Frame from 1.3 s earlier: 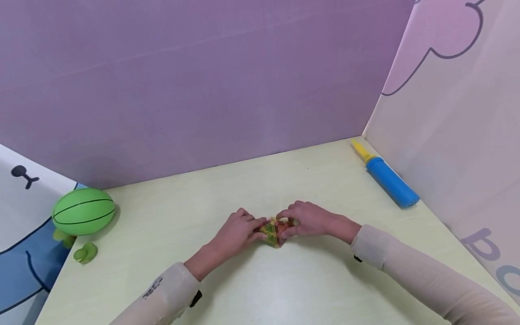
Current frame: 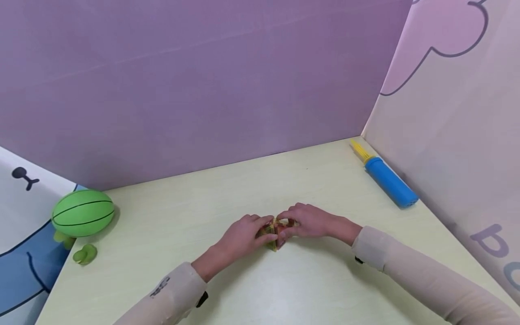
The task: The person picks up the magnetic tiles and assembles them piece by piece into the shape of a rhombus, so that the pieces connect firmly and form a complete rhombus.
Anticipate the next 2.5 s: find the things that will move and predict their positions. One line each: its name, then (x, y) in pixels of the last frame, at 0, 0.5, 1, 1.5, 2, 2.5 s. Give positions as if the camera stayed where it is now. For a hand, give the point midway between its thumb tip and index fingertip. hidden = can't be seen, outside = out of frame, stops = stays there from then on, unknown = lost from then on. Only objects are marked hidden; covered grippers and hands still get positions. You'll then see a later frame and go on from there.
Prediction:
left hand: (273, 228) (272, 227) (271, 226) (269, 229) (261, 233) (260, 229)

